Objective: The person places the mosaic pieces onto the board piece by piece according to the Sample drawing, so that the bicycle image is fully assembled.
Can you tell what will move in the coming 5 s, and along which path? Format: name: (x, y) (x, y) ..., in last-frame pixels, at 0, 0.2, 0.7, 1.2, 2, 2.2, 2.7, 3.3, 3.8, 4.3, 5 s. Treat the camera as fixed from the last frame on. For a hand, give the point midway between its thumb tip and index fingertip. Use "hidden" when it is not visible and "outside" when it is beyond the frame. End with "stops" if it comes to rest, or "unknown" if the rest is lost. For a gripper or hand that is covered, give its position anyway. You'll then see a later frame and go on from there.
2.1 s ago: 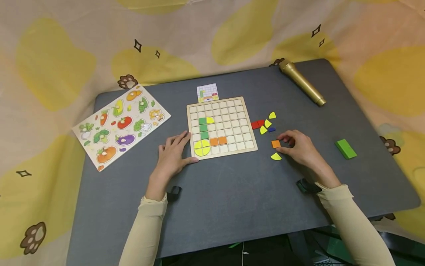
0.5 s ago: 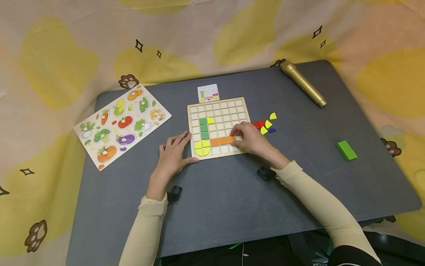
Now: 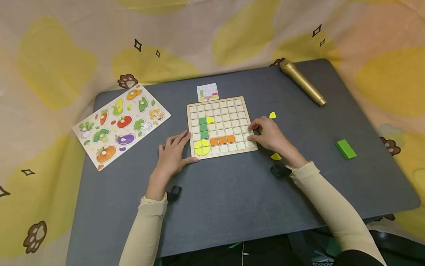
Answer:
yellow quarter-circle tile: (261, 132) (261, 132) (262, 131) (257, 131) (240, 139) stops
yellow quarter-circle tile: (276, 157) (276, 157) (276, 157) (276, 157) (276, 157) (276, 157) (276, 157) (273, 156) (254, 134) (246, 136) (247, 137)
right hand: (246, 135) (255, 131) (259, 131) (255, 131) (236, 137) (239, 135) (261, 141) (270, 157) (251, 135) (246, 136) (262, 121)

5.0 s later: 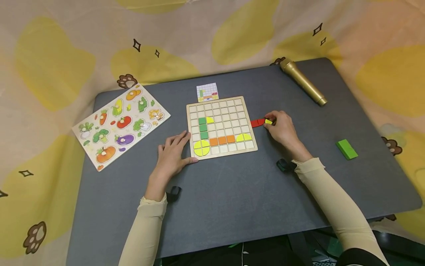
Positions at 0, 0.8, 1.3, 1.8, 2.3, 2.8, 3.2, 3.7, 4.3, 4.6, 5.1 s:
yellow quarter-circle tile: (268, 122) (246, 138) (240, 144) stops
yellow quarter-circle tile: (273, 115) (273, 115) (273, 115) (273, 115) (273, 115) (270, 118) (269, 120) (267, 123) (250, 141) stops
right hand: (262, 121) (244, 136) (238, 144) (241, 141) (261, 117) (270, 118) (267, 120) (260, 124) (248, 141) (248, 141) (257, 127)

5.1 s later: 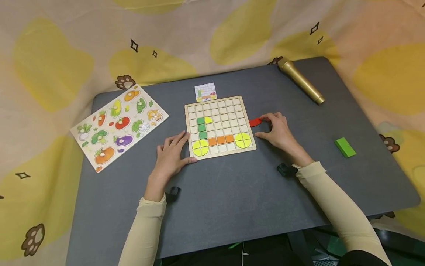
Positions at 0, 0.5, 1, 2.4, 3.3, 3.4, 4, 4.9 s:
red square tile: (252, 123) (252, 123) (252, 123) (243, 129) stops
red quarter-circle tile: (258, 121) (260, 124) (261, 125) hidden (261, 133) (261, 133) (244, 123) (237, 131)
right hand: (256, 127) (255, 125) (254, 127) (242, 127) (259, 133) (259, 133) (240, 123) (235, 128)

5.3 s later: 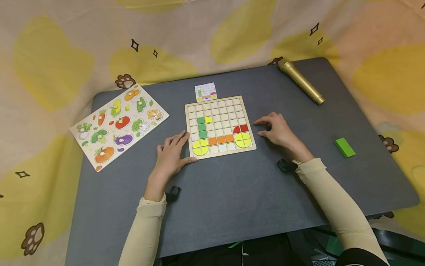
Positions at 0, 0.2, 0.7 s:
right hand: (254, 128) (262, 130) unknown

